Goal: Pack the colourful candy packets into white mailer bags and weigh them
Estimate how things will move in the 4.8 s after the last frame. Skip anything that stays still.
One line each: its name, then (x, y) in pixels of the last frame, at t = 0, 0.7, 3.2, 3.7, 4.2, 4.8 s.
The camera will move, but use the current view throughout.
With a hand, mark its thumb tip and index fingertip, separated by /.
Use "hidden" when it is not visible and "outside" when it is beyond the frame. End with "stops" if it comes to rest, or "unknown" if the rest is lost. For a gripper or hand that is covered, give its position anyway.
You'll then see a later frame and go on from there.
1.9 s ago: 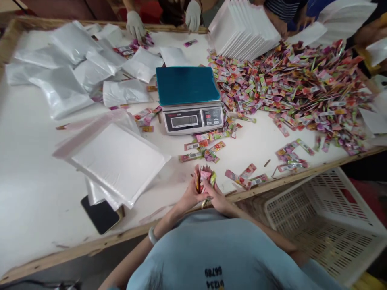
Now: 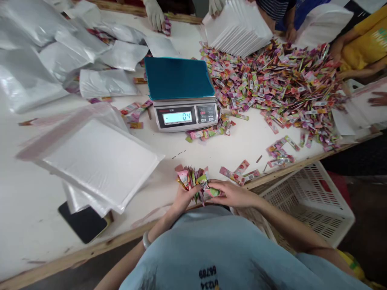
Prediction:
bunch of colourful candy packets: (195, 181) (184, 180) (206, 172) (217, 151) (234, 148) (243, 130)
white bubble mailer bag: (97, 161) (97, 161) (97, 161) (97, 161) (98, 168) (211, 192)
left hand: (202, 184)/(197, 179) (193, 181)/(189, 177) (209, 173)/(203, 155) (220, 184)/(216, 191) (120, 202)/(116, 181) (202, 191)/(204, 195)
right hand: (209, 200)/(201, 189) (252, 170)/(243, 167) unknown

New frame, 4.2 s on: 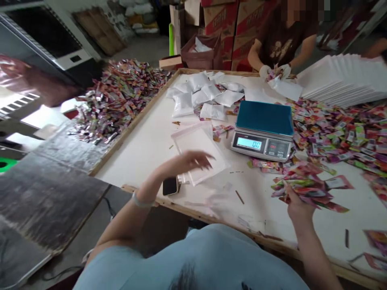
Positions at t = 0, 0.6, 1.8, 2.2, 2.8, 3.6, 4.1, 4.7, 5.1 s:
bunch of colourful candy packets: (305, 187) (329, 166) (303, 212) (299, 206) (299, 234) (267, 205) (270, 202) (274, 199) hidden
white bubble mailer bag: (198, 149) (265, 210) (277, 224) (271, 217) (283, 237) (272, 218) (296, 216) (266, 205) (258, 201)
left hand: (204, 172)/(205, 160) (258, 202)/(260, 204) (303, 250)/(302, 190) (298, 239)/(298, 180) (282, 264)/(304, 201) (260, 202)/(273, 176) (259, 214)/(272, 207) (260, 197)/(262, 178) (257, 185)/(264, 181)
right hand: (285, 184)/(295, 191) (311, 167)/(304, 161) unknown

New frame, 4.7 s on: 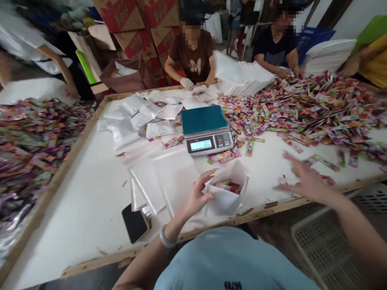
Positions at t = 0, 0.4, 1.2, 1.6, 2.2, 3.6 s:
white bubble mailer bag: (226, 196) (223, 194) (221, 204) (203, 167) hidden hidden
white bubble mailer bag: (179, 177) (179, 177) (179, 177) (179, 177) (198, 187) (217, 181)
left hand: (216, 193)/(216, 174) (214, 183)/(219, 176) (211, 198)/(212, 184) (173, 165)/(185, 147) (145, 179)/(110, 176) (214, 195)/(217, 181)
right hand: (279, 179)/(277, 162) (235, 179)/(226, 175) (234, 199)/(225, 188) (229, 179)/(229, 162) (208, 184)/(211, 176) (260, 135)/(266, 134)

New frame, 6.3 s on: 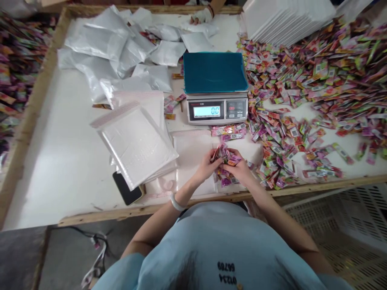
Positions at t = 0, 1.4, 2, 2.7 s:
bunch of pink and purple candy packets: (224, 157) (200, 172) (192, 175) (193, 174)
left hand: (226, 158)/(222, 153) (214, 184)/(207, 180) (206, 178)/(201, 172) (204, 175)/(197, 176)

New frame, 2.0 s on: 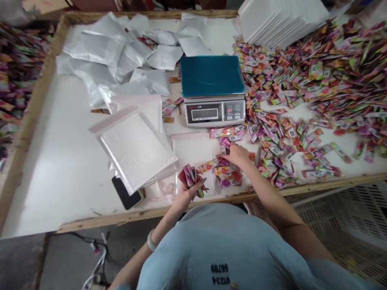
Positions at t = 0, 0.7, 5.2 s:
bunch of pink and purple candy packets: (191, 178) (192, 176) (212, 182)
left hand: (205, 181)/(200, 175) (203, 177)/(196, 178) (221, 194)/(219, 192)
right hand: (218, 155)/(227, 148) (245, 151)/(243, 146) unknown

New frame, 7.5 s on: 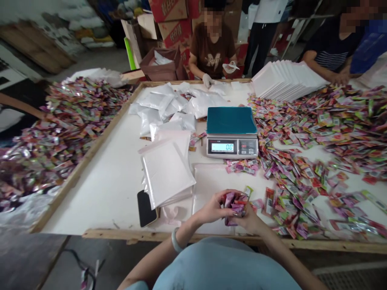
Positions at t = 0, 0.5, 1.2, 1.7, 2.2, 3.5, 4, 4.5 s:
bunch of pink and purple candy packets: (235, 206) (239, 205) (252, 200) (253, 192) (228, 200) (225, 199) (228, 201) (230, 204)
left hand: (238, 217)/(242, 194) (233, 202)/(231, 181) (217, 183)/(210, 171) (221, 181)/(215, 172) (235, 195)/(233, 187) (228, 204)/(226, 180) (234, 211)/(232, 183) (236, 209)/(235, 187)
right hand: (227, 218)/(229, 207) (231, 211)/(232, 207) (247, 201)/(246, 200) (245, 192)/(244, 190) (220, 208)/(219, 198) (224, 207)/(221, 205) (229, 209)/(227, 208) (230, 216)/(225, 210)

